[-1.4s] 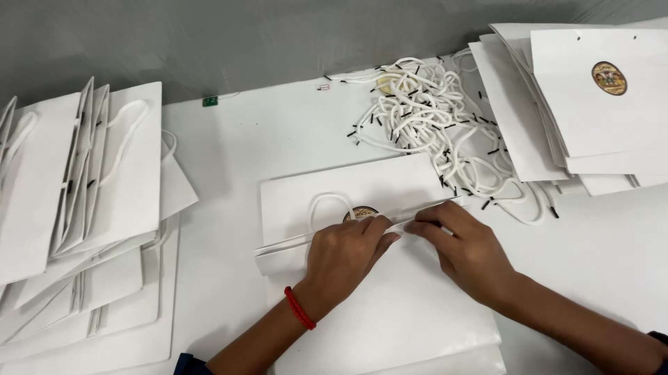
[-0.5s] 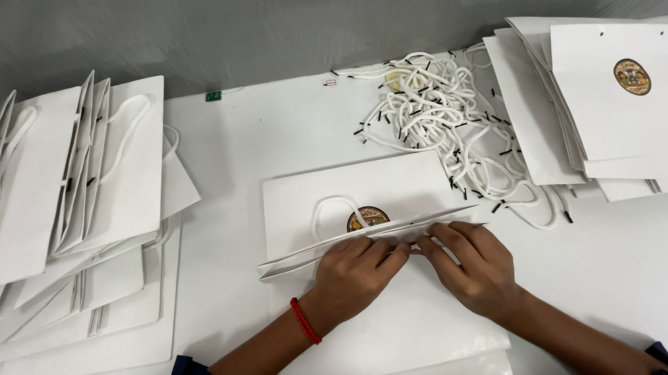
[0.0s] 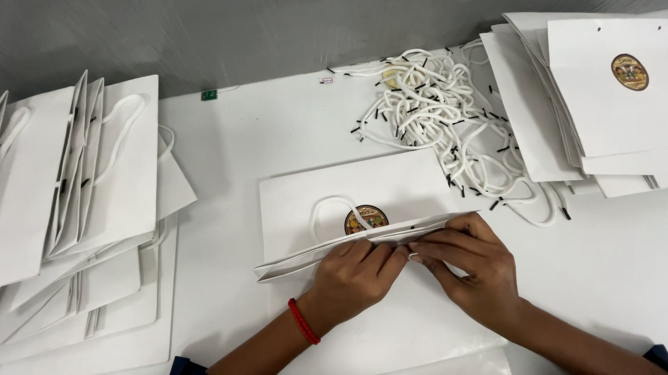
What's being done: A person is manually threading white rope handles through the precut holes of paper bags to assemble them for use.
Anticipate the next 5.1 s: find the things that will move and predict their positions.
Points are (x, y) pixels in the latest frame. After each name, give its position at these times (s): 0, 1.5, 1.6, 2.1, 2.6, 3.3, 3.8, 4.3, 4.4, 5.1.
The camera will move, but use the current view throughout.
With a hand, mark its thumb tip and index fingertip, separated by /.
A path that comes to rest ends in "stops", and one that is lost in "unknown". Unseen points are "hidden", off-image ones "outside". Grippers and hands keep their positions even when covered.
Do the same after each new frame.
white paper bag with round logo: (357, 206) (358, 211) (359, 211) (368, 224) (368, 224) (368, 224) (365, 224) (360, 206) (363, 203) (356, 206)
white rope handle with black tips: (433, 255) (474, 293) (472, 298) (441, 333) (458, 306) (407, 297) (405, 298) (409, 293) (410, 289) (393, 264)
left hand: (392, 251)/(398, 246) (394, 258)/(397, 254) (395, 260)/(396, 256) (449, 364)/(461, 334) (370, 343)/(384, 321) (324, 323)/(328, 307) (324, 318)/(326, 302) (317, 262)/(311, 257) (316, 256)/(312, 253) (311, 264)/(319, 253)
right hand: (418, 258)/(415, 243) (419, 313)/(407, 293) (420, 324)/(404, 307) (460, 354)/(474, 346) (566, 282)/(548, 276) (379, 353)/(367, 333) (377, 351)/(364, 332) (376, 347)/(362, 334) (369, 341)/(352, 325) (331, 274)/(326, 266)

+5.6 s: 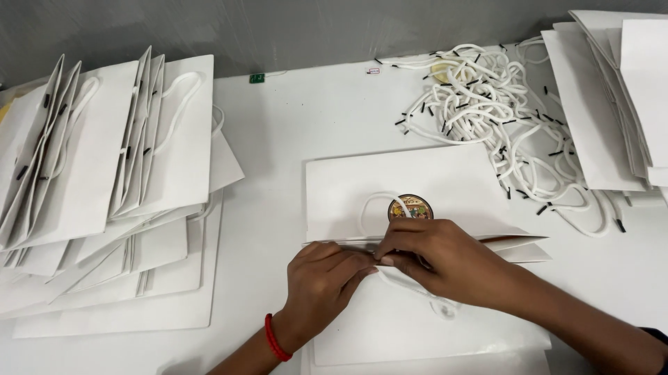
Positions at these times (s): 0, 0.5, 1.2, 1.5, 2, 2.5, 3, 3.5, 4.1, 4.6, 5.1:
white paper bag with round logo: (405, 200) (404, 201) (407, 202) (409, 206) (415, 207) (419, 219) (410, 219) (382, 217) (113, 132) stops
white paper bag with round logo: (417, 312) (417, 312) (417, 312) (417, 312) (417, 312) (417, 312) (417, 312) (417, 312) (417, 312) (420, 279) (466, 282)
white rope handle with black tips: (433, 302) (440, 312) (429, 313) (409, 283) (414, 297) (422, 352) (406, 366) (387, 368) (213, 102) stops
left hand: (375, 266)/(367, 265) (375, 268)/(368, 262) (369, 265)/(366, 264) (362, 263)/(365, 260) (358, 261)/(363, 253) (356, 322)/(357, 310) (307, 277)/(287, 240) (294, 310)/(253, 271) (182, 254)/(122, 228) (358, 293)/(322, 228) (369, 285)/(342, 223)
right hand: (390, 264)/(381, 258) (387, 271)/(388, 266) (392, 262)/(387, 257) (397, 273)/(385, 255) (387, 319)/(367, 297) (460, 368)/(450, 339) (517, 265)/(520, 239) (505, 260)/(501, 244) (474, 273)/(465, 246) (491, 299)/(500, 243) (530, 203)/(525, 180)

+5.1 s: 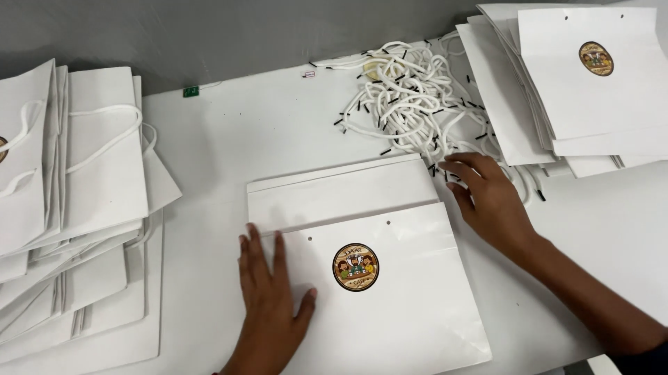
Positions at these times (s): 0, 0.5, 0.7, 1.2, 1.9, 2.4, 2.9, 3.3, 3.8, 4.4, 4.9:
white paper bag with round logo: (365, 273) (359, 274) (358, 272) (353, 261) (350, 243) (333, 227) (332, 250) (336, 265) (341, 268) (338, 265) (341, 257)
white rope handle with black tips: (451, 167) (453, 173) (445, 181) (442, 181) (446, 178) (435, 181) (435, 188) (432, 194) (417, 202) (419, 204) (413, 215)
left hand: (311, 288)/(276, 229) (388, 248)/(377, 213) (385, 244)/(377, 223) (377, 241)/(374, 230) (375, 246)/(375, 224) (364, 270)/(362, 253) (363, 248)/(362, 227) (358, 244)/(357, 220) (358, 238)/(358, 216) (354, 244)/(371, 225) (348, 258)/(362, 223)
right hand: (451, 188)/(444, 166) (432, 198)/(429, 188) (400, 243)/(391, 235) (386, 238)/(386, 225) (388, 229)/(387, 223) (376, 244)/(374, 235) (394, 223)/(396, 213) (382, 239)/(388, 227) (378, 257)/(382, 251) (383, 244)/(382, 236) (375, 270)/(371, 259)

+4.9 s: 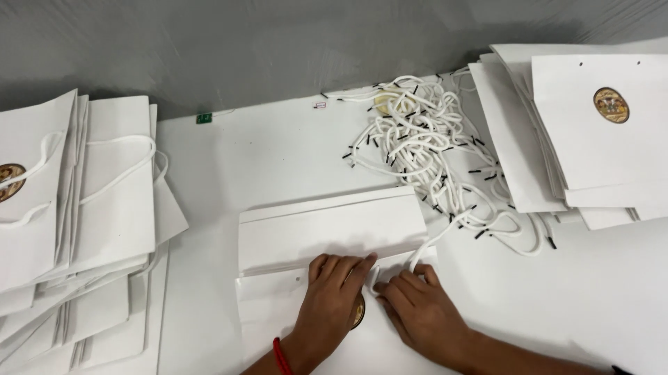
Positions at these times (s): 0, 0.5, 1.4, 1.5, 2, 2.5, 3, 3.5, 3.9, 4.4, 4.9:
white paper bag with round logo: (350, 297) (319, 306) (346, 307) (353, 307) (346, 304) (348, 302) (354, 312) (356, 308) (352, 311) (353, 312) (363, 316)
white rope handle with black tips: (423, 248) (404, 270) (423, 265) (391, 282) (387, 264) (379, 268) (384, 296) (386, 303) (359, 294) (358, 325) (331, 362)
left hand: (356, 288)/(372, 253) (338, 324)/(353, 288) (349, 295)/(350, 257) (326, 287)/(320, 253) (298, 276)/(293, 264) (291, 282)/(295, 266) (310, 286)/(305, 274) (313, 284)/(303, 279) (298, 279)/(300, 273) (299, 275)/(301, 270) (304, 290)/(310, 282)
right hand: (382, 302)/(379, 291) (369, 341)/(361, 328) (483, 206)/(462, 198) (416, 258)/(406, 247) (305, 275)/(301, 275) (306, 291)/(299, 288) (314, 266)/(309, 263) (315, 276)/(312, 275) (309, 293)/(322, 283) (346, 362)/(340, 353) (341, 296)/(341, 273)

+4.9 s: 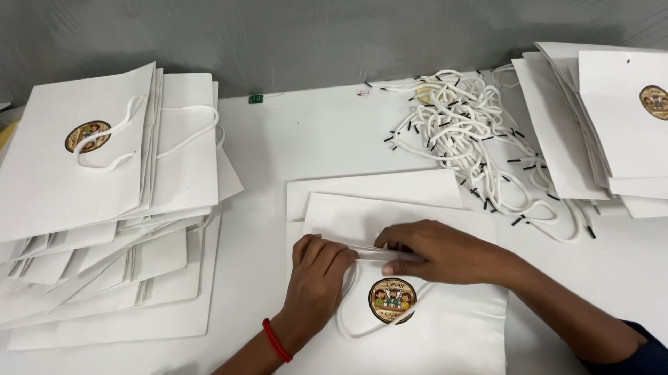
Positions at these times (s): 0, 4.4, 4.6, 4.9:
white paper bag with round logo: (402, 290) (363, 242) stops
white rope handle with black tips: (371, 330) (361, 214) stops

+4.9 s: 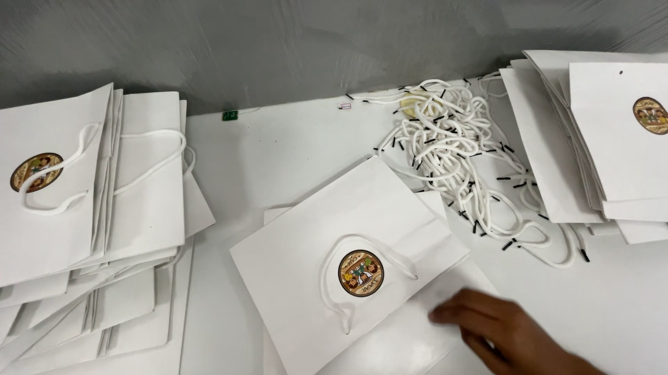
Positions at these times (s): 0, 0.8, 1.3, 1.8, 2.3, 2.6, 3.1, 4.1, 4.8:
white paper bag with round logo: (351, 267) (352, 250) (356, 238) (362, 236) (364, 234) (367, 232) (373, 281) stops
white rope handle with black tips: (349, 237) (353, 226) (356, 221) (361, 218) (363, 219) (362, 215) (360, 225) (351, 226) (351, 225)
white rope handle with black tips: hidden hidden hidden hidden hidden hidden (469, 199) (416, 217) (431, 210)
right hand: (465, 345)/(436, 330) (426, 272)/(426, 263) (428, 283)/(414, 272) (436, 279)/(419, 269) (442, 283)/(419, 270) (470, 250)/(450, 239) (485, 230)/(468, 214) (427, 275)/(426, 271) (412, 281)/(412, 268)

